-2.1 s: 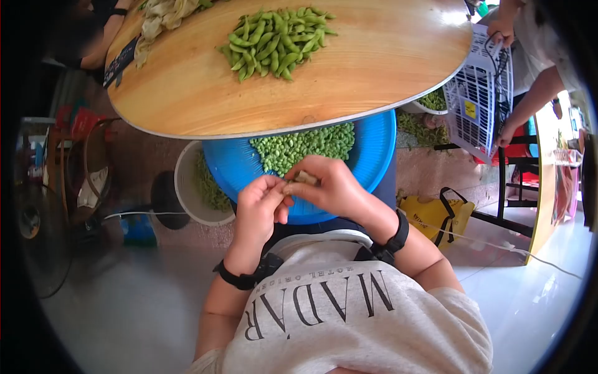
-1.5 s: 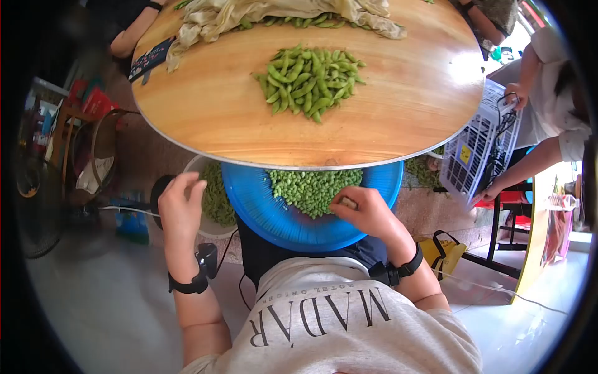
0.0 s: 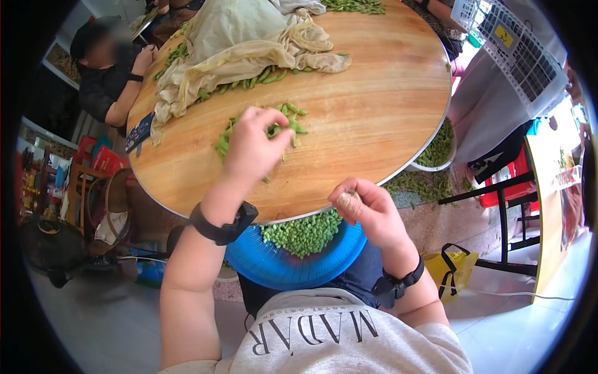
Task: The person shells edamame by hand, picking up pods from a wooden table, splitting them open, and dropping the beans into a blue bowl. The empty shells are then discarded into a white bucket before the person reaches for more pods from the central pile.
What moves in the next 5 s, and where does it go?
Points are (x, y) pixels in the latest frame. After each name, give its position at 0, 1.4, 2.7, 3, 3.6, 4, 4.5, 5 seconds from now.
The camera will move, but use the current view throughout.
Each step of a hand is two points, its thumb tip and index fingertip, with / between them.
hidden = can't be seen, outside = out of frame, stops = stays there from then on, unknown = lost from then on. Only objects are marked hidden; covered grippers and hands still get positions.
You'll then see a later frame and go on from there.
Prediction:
green edamame pod: (274, 131) (243, 238) (258, 253) (264, 248) (270, 254) (262, 258) (223, 252) hidden
left hand: (289, 131)/(281, 130) (246, 240)/(246, 236) (253, 246)/(259, 252) (265, 253)/(266, 255) (270, 256)/(270, 254) (256, 253)/(258, 257) (220, 260)/(214, 249) (247, 153)/(243, 146)
right hand: (338, 198)/(334, 198) (242, 234)/(252, 245) (264, 253)/(271, 253) (267, 254)/(271, 257) (275, 256)/(278, 258) (267, 259)/(274, 249) (277, 266)/(269, 257) (276, 261)/(277, 252)

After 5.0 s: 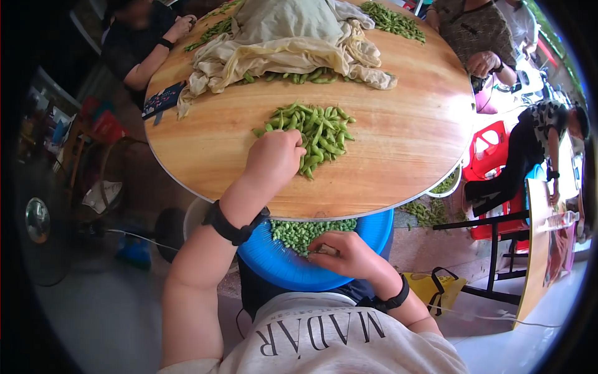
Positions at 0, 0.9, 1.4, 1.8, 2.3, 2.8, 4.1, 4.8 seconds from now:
green edamame pod: hidden hidden hidden hidden hidden hidden (269, 123) (295, 238)
left hand: (298, 147)/(295, 138) (292, 254)/(287, 244) (296, 260)/(294, 251) (292, 251)/(295, 248) (280, 237)/(287, 247) (283, 248)/(286, 257) (266, 129)/(261, 130) (291, 249)/(292, 234)
right hand: (313, 260)/(313, 251) (311, 229)/(300, 247) (302, 239)/(304, 255) (299, 241)/(300, 253) (292, 248)/(297, 254) (286, 266)/(293, 251) (314, 258)/(316, 251) (310, 223)/(299, 246)

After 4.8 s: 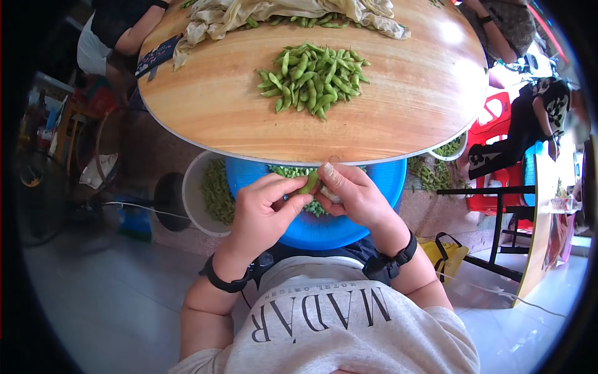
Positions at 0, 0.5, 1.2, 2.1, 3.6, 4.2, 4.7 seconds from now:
green edamame pod: (309, 183) (305, 187) (312, 203) (307, 201) (309, 206) (307, 218) (319, 208)
left hand: (304, 198)/(305, 179) (302, 197)/(301, 183) (311, 188)/(316, 198) (303, 207)/(304, 198) (302, 209)/(302, 198) (304, 210)/(308, 205) (310, 205)/(313, 203)
right hand: (328, 164)/(313, 194) (314, 174)/(311, 196) (321, 200)/(323, 208) (332, 196)/(334, 185) (320, 203)/(317, 202) (317, 220)/(312, 214) (325, 199)/(322, 198)

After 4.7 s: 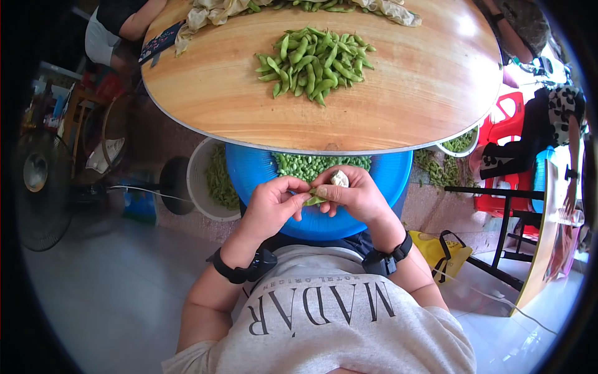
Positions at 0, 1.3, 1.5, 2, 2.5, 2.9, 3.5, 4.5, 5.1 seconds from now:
green edamame pod: (314, 198) (296, 188) (296, 182) (252, 184) (223, 200) hidden hidden hidden hidden
green edamame pod: hidden hidden hidden hidden hidden hidden (244, 78) (291, 181) (302, 182)
left hand: (305, 194)/(308, 192) (290, 187)/(290, 188) (288, 185)/(289, 186) (246, 188)/(247, 185) (224, 198)/(220, 186) (259, 62)/(249, 65) (238, 77)/(241, 76) (296, 187)/(295, 173) (299, 193)/(299, 180)
right hand: (320, 189)/(317, 188) (330, 186)/(331, 182) (337, 178)/(339, 174) (322, 188)/(323, 186) (313, 189)/(315, 181) (328, 176)/(324, 162) (345, 188)/(342, 175) (309, 174)/(302, 193) (312, 169)/(308, 194)

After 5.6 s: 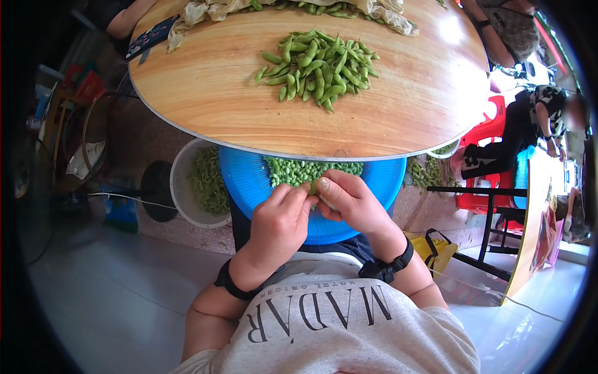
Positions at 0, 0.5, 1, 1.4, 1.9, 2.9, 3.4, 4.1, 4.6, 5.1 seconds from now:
green edamame pod: (314, 187) (310, 196) (318, 207) (315, 206) (259, 206) hidden hidden hidden hidden hidden
green edamame pod: hidden hidden hidden hidden hidden (317, 148) (322, 187) (319, 193) (321, 203) (295, 203)
left hand: (309, 197)/(310, 186) (300, 188)/(308, 198) (313, 198)/(313, 205) (311, 202)/(307, 205) (260, 210)/(255, 202) (309, 160)/(313, 150) (319, 198)/(317, 185) (305, 187)/(310, 190) (317, 197)/(317, 205) (291, 204)/(289, 193)
right hand: (322, 178)/(318, 197) (313, 201)/(319, 205) (314, 216)/(324, 204) (317, 211)/(317, 204) (343, 188)/(340, 181) (357, 153)/(338, 179) (335, 176)/(328, 196) (328, 188)/(324, 196) (314, 221)/(323, 196) (326, 207)/(323, 198)

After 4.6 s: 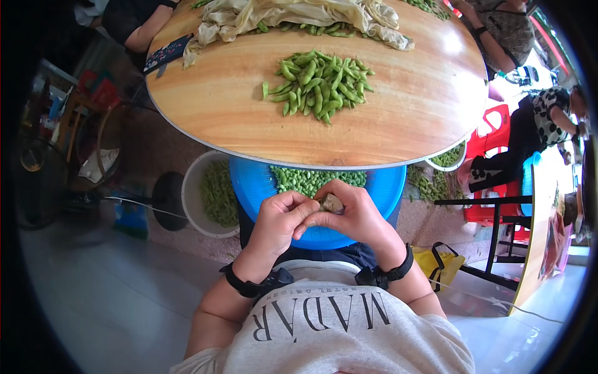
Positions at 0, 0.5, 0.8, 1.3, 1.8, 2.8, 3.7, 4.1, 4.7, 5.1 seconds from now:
green edamame pod: (319, 206) (295, 207) hidden hidden hidden hidden hidden hidden hidden hidden
small green edamame pod: (265, 90) (265, 90) (265, 90) (267, 104) (305, 189) (300, 203) (310, 198) (318, 211) (320, 194) (312, 201)
left hand: (314, 200)/(314, 208) (292, 207)/(290, 198) (240, 136)/(227, 124) (264, 113)/(262, 107) (299, 194)/(301, 189) (297, 208)/(299, 204) (307, 197)/(309, 206) (314, 214)/(317, 214) (311, 198)/(313, 194) (302, 193)/(307, 198)
right hand: (311, 222)/(321, 200) (325, 212)/(323, 204) (335, 204)/(336, 184) (339, 216)/(337, 208) (318, 174)/(309, 201) (302, 198)/(308, 210) (315, 203)/(320, 193) (325, 203)/(324, 196) (325, 196)/(323, 202) (321, 206)/(321, 205)

